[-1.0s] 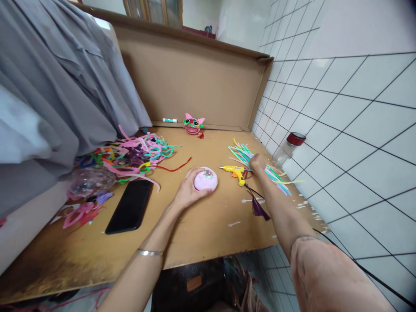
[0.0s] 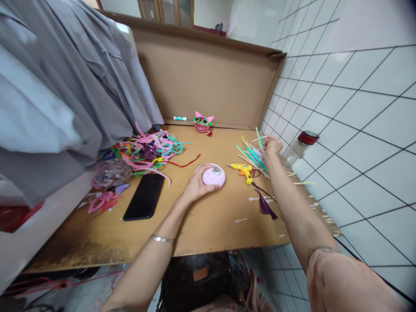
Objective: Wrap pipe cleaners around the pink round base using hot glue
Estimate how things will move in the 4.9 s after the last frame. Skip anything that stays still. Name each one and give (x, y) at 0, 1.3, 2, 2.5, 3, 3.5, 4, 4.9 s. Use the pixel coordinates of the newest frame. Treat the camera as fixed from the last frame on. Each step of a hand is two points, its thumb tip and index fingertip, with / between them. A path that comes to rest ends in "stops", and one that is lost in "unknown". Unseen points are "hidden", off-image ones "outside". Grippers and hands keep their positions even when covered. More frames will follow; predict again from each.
light pink pipe cleaner: (261, 140) (244, 169) (230, 225) (246, 222) (241, 216) (234, 206) (246, 215) (233, 220)
right hand: (266, 140)/(264, 134) (235, 179)/(231, 176) (220, 186)/(223, 187) (228, 183)/(227, 182) (228, 174)/(221, 169) (227, 175)/(222, 173) (224, 177)/(219, 176) (220, 183)/(214, 181)

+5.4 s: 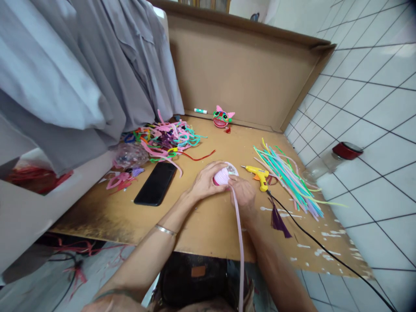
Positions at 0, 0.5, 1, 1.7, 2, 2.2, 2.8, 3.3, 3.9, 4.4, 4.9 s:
light pink pipe cleaner: (240, 230) (237, 230) (234, 231) (246, 234) (246, 234) (248, 233) (256, 235) (253, 237) (248, 238) (248, 238) (278, 206)
left hand: (228, 186)/(228, 167) (227, 186)/(227, 168) (228, 186)/(227, 169) (228, 187)/(227, 169) (228, 187)/(228, 170) (227, 187)/(228, 170) (227, 187)/(228, 171) (222, 172)/(226, 173) (222, 172)/(223, 173) (221, 173)/(219, 166) (222, 173)/(220, 163)

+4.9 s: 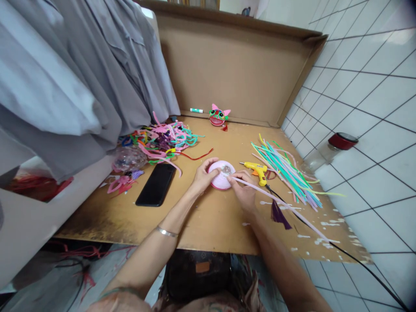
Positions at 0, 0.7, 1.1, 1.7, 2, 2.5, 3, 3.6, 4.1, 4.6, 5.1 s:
light pink pipe cleaner: (276, 198) (279, 186) (277, 184) (280, 188) (279, 190) (281, 198) (264, 216) (266, 219) (254, 228) (251, 227) (248, 225)
right hand: (229, 177)/(229, 180) (228, 177)/(229, 180) (227, 177)/(228, 181) (227, 178)/(227, 181) (227, 177)/(228, 180) (228, 177)/(228, 179) (225, 178)/(220, 175) (224, 178)/(218, 175) (222, 180)/(218, 175) (219, 183)/(228, 163) (217, 182)/(224, 166)

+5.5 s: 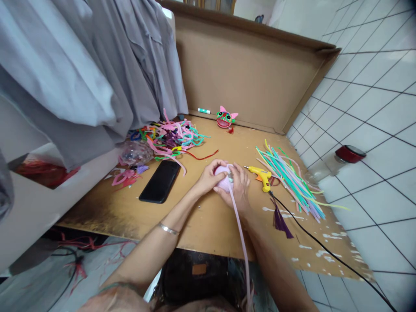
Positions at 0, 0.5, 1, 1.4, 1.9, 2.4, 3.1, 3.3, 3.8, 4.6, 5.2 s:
light pink pipe cleaner: (242, 235) (240, 231) (240, 230) (242, 229) (238, 229) (238, 229) (239, 231) (240, 229) (241, 231) (245, 230) (248, 228)
left hand: (226, 175)/(224, 168) (225, 174)/(223, 168) (224, 173)/(223, 170) (225, 174)/(225, 170) (226, 174)/(223, 170) (226, 172)/(222, 170) (225, 172)/(223, 170) (225, 172)/(222, 170) (225, 171)/(223, 171) (219, 179)/(228, 169) (221, 183)/(231, 169)
right hand: (219, 184)/(228, 167) (220, 183)/(227, 170) (225, 182)/(224, 178) (225, 183)/(224, 177) (225, 183)/(223, 177) (225, 186)/(223, 176) (221, 185)/(222, 176) (221, 185)/(222, 176) (221, 184)/(223, 176) (225, 182)/(227, 174) (224, 183)/(228, 172)

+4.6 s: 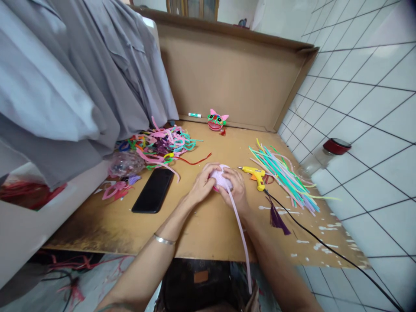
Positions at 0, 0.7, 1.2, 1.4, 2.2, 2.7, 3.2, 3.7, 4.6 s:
light pink pipe cleaner: (242, 231) (245, 229) (246, 224) (247, 226) (266, 223) (207, 225) (230, 229) (238, 227) (282, 159)
left hand: (213, 182)/(221, 172) (215, 186)/(224, 171) (222, 190)/(224, 169) stops
right hand: (219, 185)/(220, 176) (219, 185)/(221, 174) (223, 186)/(226, 168) (218, 187)/(227, 167) (229, 180)/(226, 181) (235, 178)/(233, 171) (250, 175)/(263, 176) (225, 181)/(223, 172) (218, 169)/(217, 171)

